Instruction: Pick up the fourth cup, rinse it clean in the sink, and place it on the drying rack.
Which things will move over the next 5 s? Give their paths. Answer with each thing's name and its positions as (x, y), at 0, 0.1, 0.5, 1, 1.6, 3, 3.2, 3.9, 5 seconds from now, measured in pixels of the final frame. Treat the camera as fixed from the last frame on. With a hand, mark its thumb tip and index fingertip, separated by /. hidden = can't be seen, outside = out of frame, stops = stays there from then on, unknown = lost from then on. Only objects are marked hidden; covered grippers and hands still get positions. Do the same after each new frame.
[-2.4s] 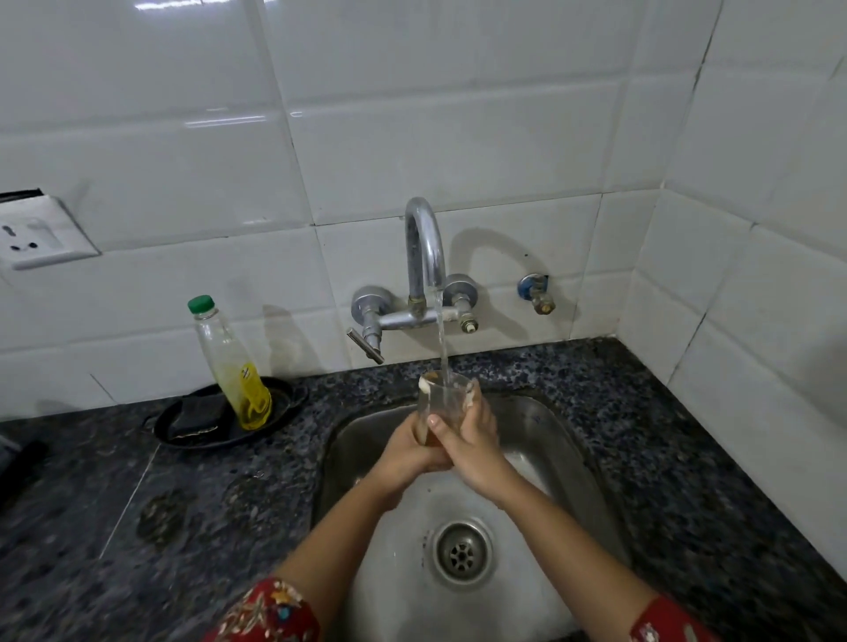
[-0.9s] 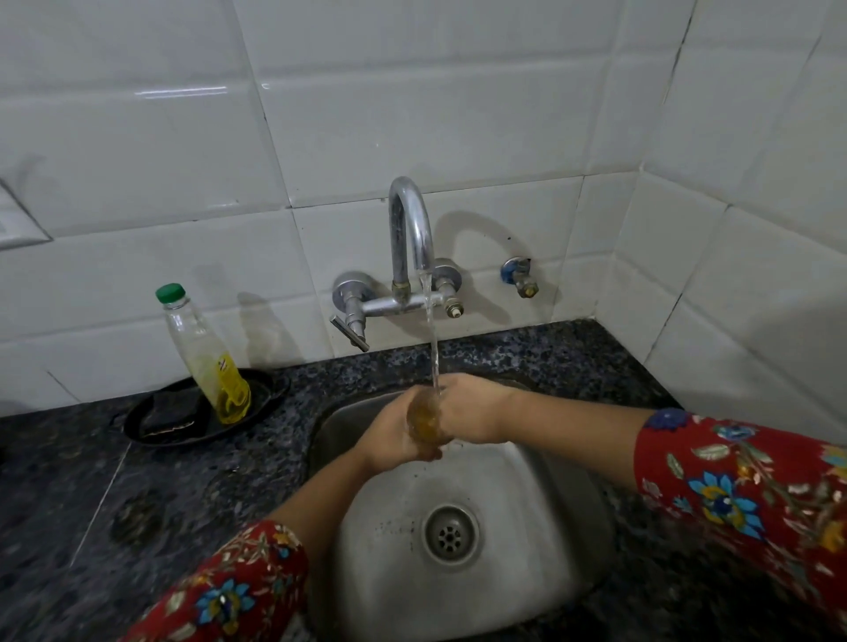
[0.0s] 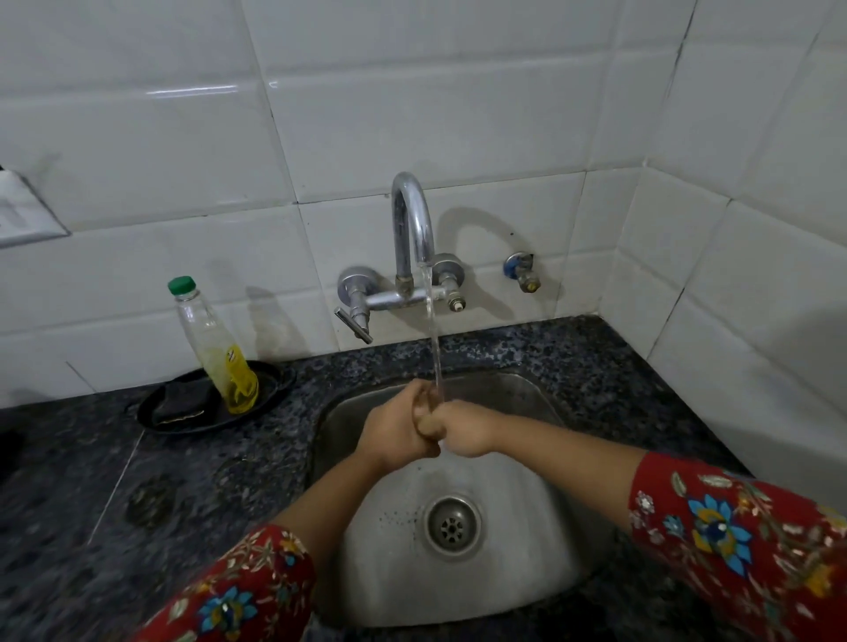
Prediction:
clear drinking glass: (426, 416) (420, 428) (416, 469) (433, 419) (427, 414) (428, 420) (429, 418) (431, 403) (438, 414)
left hand: (442, 448)/(437, 399) (428, 466)/(421, 406) (389, 471)/(402, 429) (449, 446)/(444, 403) (445, 446)/(446, 408) (449, 425)/(445, 412) (454, 419)/(451, 389) (405, 387)/(445, 390) (457, 377)/(454, 382)
right hand: (447, 438)/(436, 450) (434, 451)/(416, 443) (443, 469)/(424, 472) (460, 436)/(444, 448) (437, 423)/(436, 428) (424, 355)/(431, 390) (420, 353)/(426, 379) (448, 367)/(429, 382) (420, 443)/(419, 420)

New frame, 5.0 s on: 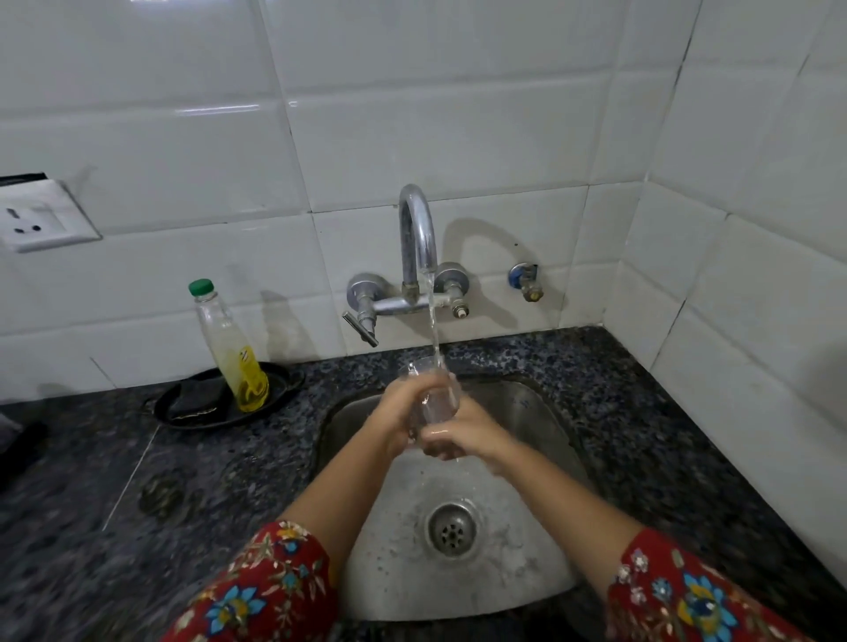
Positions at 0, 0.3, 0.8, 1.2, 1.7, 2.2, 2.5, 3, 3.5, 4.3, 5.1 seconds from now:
clear drinking glass: (438, 414) (440, 416) (442, 435) (433, 414) (426, 397) (446, 428) (445, 432) (438, 447) (435, 435) (469, 436) (484, 444)
left hand: (457, 380)/(455, 385) (459, 392)/(457, 385) (452, 397)/(464, 387) (399, 382)/(419, 402) (414, 364)/(429, 383) (463, 397)/(455, 392) (471, 407)/(458, 395) (380, 323)/(338, 311) (387, 325)/(350, 307) (426, 437)/(420, 416) (420, 476)/(425, 461)
right hand: (419, 442)/(419, 421) (421, 452)/(427, 424) (426, 455)/(412, 452) (417, 405)/(437, 398) (421, 432)/(442, 398) (429, 465)/(431, 437) (426, 444)/(424, 425) (415, 471)/(421, 437) (417, 453)/(438, 416) (474, 439)/(493, 409) (457, 449)/(489, 401)

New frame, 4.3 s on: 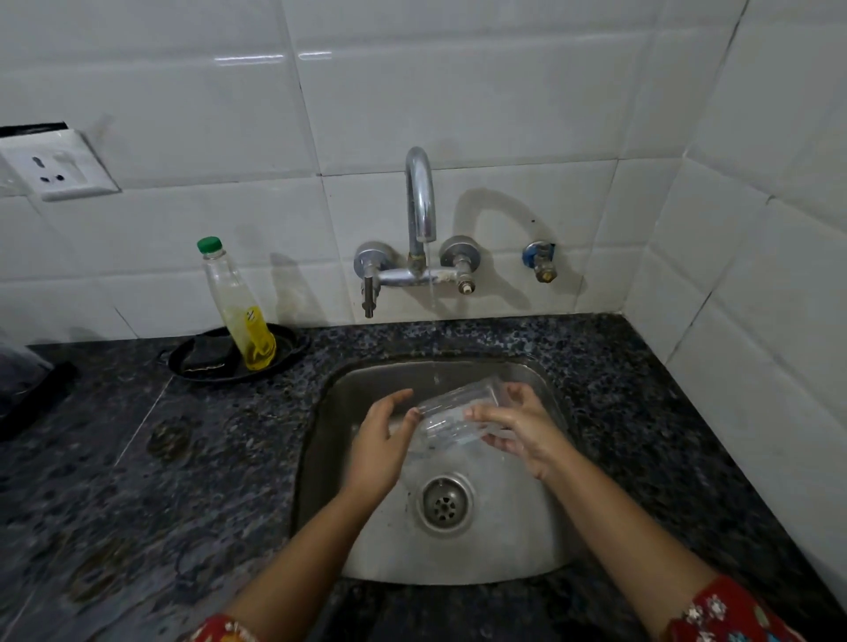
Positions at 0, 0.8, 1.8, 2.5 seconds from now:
clear drinking glass: (459, 413) (469, 422) outside outside
left hand: (415, 410)/(412, 389) (403, 446)/(410, 433) outside outside
right hand: (462, 416)/(487, 388) (441, 424)/(479, 380) outside outside

